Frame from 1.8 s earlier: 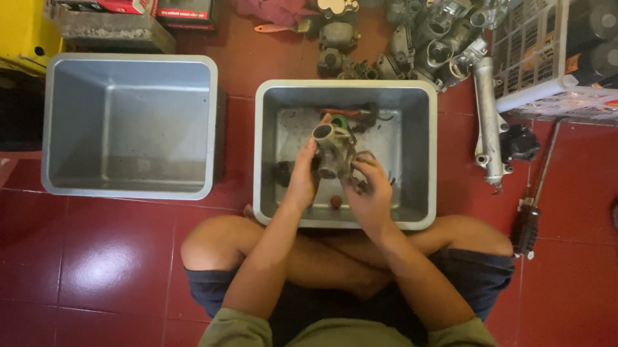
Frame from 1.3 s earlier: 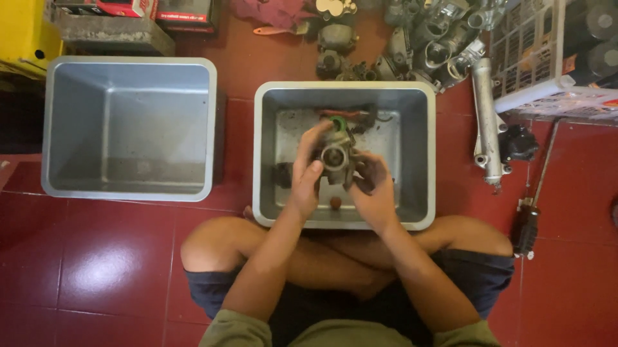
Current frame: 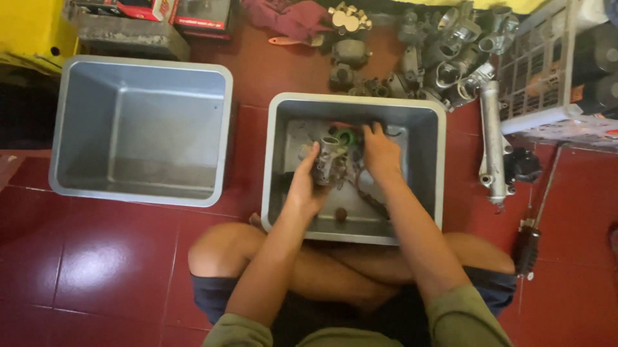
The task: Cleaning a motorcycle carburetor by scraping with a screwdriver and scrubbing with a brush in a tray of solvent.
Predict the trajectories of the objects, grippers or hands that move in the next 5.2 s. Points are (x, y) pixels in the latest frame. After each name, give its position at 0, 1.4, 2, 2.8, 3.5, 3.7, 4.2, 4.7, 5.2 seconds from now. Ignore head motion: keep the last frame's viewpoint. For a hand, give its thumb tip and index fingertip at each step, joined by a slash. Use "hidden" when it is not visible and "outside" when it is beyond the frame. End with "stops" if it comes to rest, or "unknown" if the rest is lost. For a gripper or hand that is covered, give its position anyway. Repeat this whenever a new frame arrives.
grey metal carburetor body: (333, 163) (340, 176) (338, 175) (340, 175) (341, 175) (343, 177) (344, 180) (343, 179) (339, 173)
orange-handled paintbrush: (355, 129) (392, 168) (381, 168) (392, 163) (385, 177) (390, 173) (399, 169) (400, 164) (401, 170)
left hand: (316, 138)/(330, 144) (321, 156)/(334, 162) (322, 155)/(331, 158) (328, 146)/(331, 157) (326, 146)/(330, 155) (333, 151)/(336, 162) (331, 153)/(335, 163) (330, 151)/(335, 162) (327, 150)/(337, 158)
right hand: (374, 147)/(365, 128) (368, 171)/(378, 171) (356, 174)/(366, 167) (367, 168)/(376, 164) (361, 189)/(374, 181) (363, 181)/(372, 182) (373, 174)/(383, 171) (372, 171)/(382, 167) (367, 177)/(377, 171)

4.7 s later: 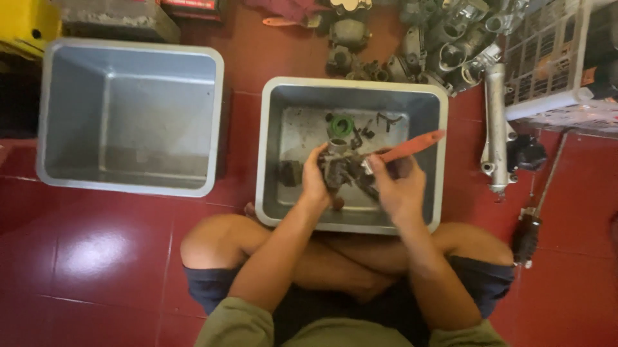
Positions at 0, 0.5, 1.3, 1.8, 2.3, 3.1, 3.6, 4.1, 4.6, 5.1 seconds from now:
grey metal carburetor body: (340, 166) (336, 160) (333, 158) (338, 160) (329, 160) (340, 165) (344, 164) (338, 162) stops
orange-handled paintbrush: (400, 151) (400, 157) (406, 156) (391, 171) (381, 179) (392, 173) (395, 168) (402, 163) (399, 159) (393, 167)
left hand: (327, 137)/(332, 148) (324, 136)/(334, 144) (321, 134)/(331, 140) (320, 139)/(327, 146) (310, 140)/(320, 143) (325, 138)/(312, 139) (333, 133)/(334, 136) (323, 135)/(336, 142) (321, 133)/(332, 142) (318, 141)/(324, 138)
right hand: (370, 158)/(380, 154) (365, 164)/(375, 158) (371, 165)/(393, 153) (369, 167)/(376, 167) (362, 174)/(368, 171) (371, 165)/(371, 173) (385, 154)/(384, 162) (395, 148)/(394, 157) (391, 145)/(389, 152) (385, 152)/(384, 161)

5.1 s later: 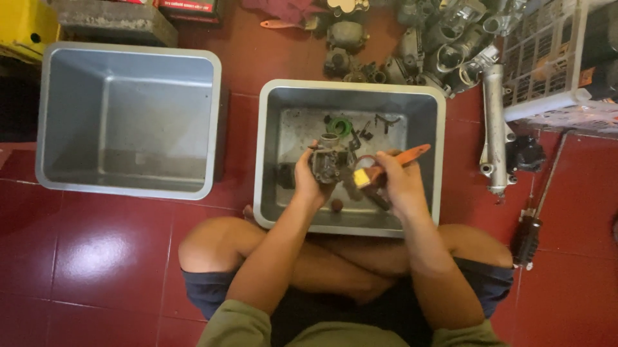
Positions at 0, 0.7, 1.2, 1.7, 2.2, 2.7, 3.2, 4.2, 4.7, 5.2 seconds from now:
orange-handled paintbrush: (387, 167) (363, 182) (365, 180) (369, 179) (375, 169) (392, 157) (388, 160) (394, 157) (391, 159) (416, 163)
left hand: (312, 142)/(319, 139) (310, 141)/(322, 144) (310, 137)/(322, 144) (306, 139)/(316, 144) (310, 137)/(320, 142) (314, 133)/(319, 138) (315, 132)/(323, 136) (315, 135)/(321, 140) (310, 135)/(313, 133) (312, 127)/(300, 136)
right hand: (380, 151)/(379, 160) (352, 179)/(345, 165) (359, 206)/(348, 172) (355, 189)/(353, 178) (355, 166)/(363, 161) (383, 150)/(390, 151) (372, 156)/(378, 157) (380, 146)/(384, 153) (376, 153)/(379, 160) (396, 152)/(401, 154)

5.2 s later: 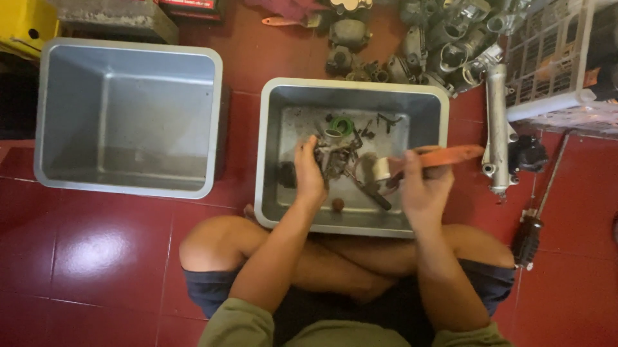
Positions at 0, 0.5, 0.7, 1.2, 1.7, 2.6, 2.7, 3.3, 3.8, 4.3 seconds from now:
orange-handled paintbrush: (420, 161) (398, 152) (382, 161) (392, 157) (362, 176) (393, 166) (426, 156) (382, 167) (398, 161) (405, 161)
left hand: (316, 125)/(303, 133) (318, 134)/(313, 133) (319, 135)/(314, 135) (321, 135)/(316, 132) (319, 133)/(312, 132) (308, 128)/(303, 129) (314, 130)/(311, 132) (317, 139)/(330, 139) (314, 143)/(327, 139) (322, 127)/(322, 125)
right hand: (400, 150)/(405, 153) (380, 147)/(391, 147) (360, 162)/(375, 156) (375, 153)/(382, 155) (346, 183)/(350, 177) (377, 166)/(379, 163) (419, 150)/(418, 147) (359, 162)/(362, 163) (381, 153)/(385, 153) (395, 154)/(396, 154)

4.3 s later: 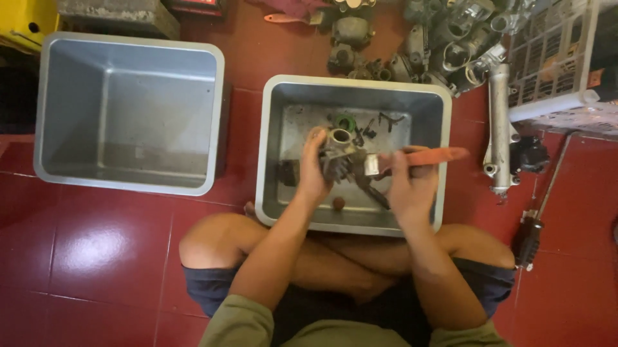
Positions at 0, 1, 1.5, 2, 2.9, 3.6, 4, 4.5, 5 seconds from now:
grey metal carburetor body: (340, 155) (338, 154) (340, 165) (340, 169) (341, 154) (340, 165) (343, 166) (342, 163) (353, 151)
orange-handled paintbrush: (408, 160) (376, 170) (409, 151) (393, 163) (405, 148) (409, 158) (391, 167) (406, 155) (407, 144)
left hand: (324, 125)/(324, 123) (329, 134)/(328, 121) (341, 140)/(343, 137) (349, 146)/(355, 147) (318, 120)/(331, 121) (312, 138)/(340, 134) (325, 138)/(351, 135) (325, 134)/(347, 134) (345, 141)/(347, 134)
right hand: (398, 152)/(399, 153) (355, 169)/(363, 163) (397, 145)/(402, 147) (376, 158)/(380, 161) (410, 141)/(405, 144) (399, 152)/(401, 155) (370, 165)/(379, 166) (394, 146)/(401, 152) (414, 135)/(407, 139)

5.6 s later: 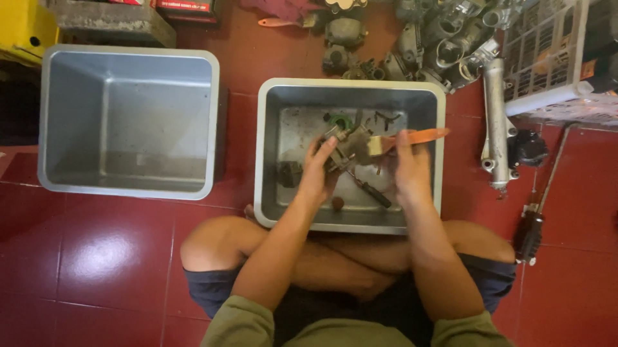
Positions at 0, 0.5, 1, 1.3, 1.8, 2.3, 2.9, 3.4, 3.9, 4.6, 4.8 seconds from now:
grey metal carburetor body: (346, 148) (347, 143) (342, 150) (331, 147) (335, 146) (335, 145) (339, 145) (340, 143) (337, 145) (339, 161) (337, 161)
orange-handled paintbrush: (401, 141) (405, 145) (390, 167) (398, 171) (378, 162) (378, 169) (385, 158) (369, 172) (360, 164) (424, 154) (411, 157)
left hand: (334, 131)/(325, 129) (347, 139)/(328, 127) (323, 131)/(336, 132) (306, 132)/(325, 136) (311, 134)/(317, 139) (308, 135)/(313, 139) (315, 132)/(315, 142) (321, 135)/(322, 139) (316, 127)/(330, 138) (324, 132)/(327, 140) (327, 136)/(326, 141)
right hand: (406, 131)/(402, 132) (389, 141)/(402, 139) (366, 168)/(374, 162) (375, 167)/(383, 167) (357, 157)/(360, 160) (351, 167)/(359, 163) (366, 152)/(373, 157) (352, 175)/(356, 164) (351, 175)/(351, 162) (413, 144)/(410, 148) (396, 150)/(401, 153)

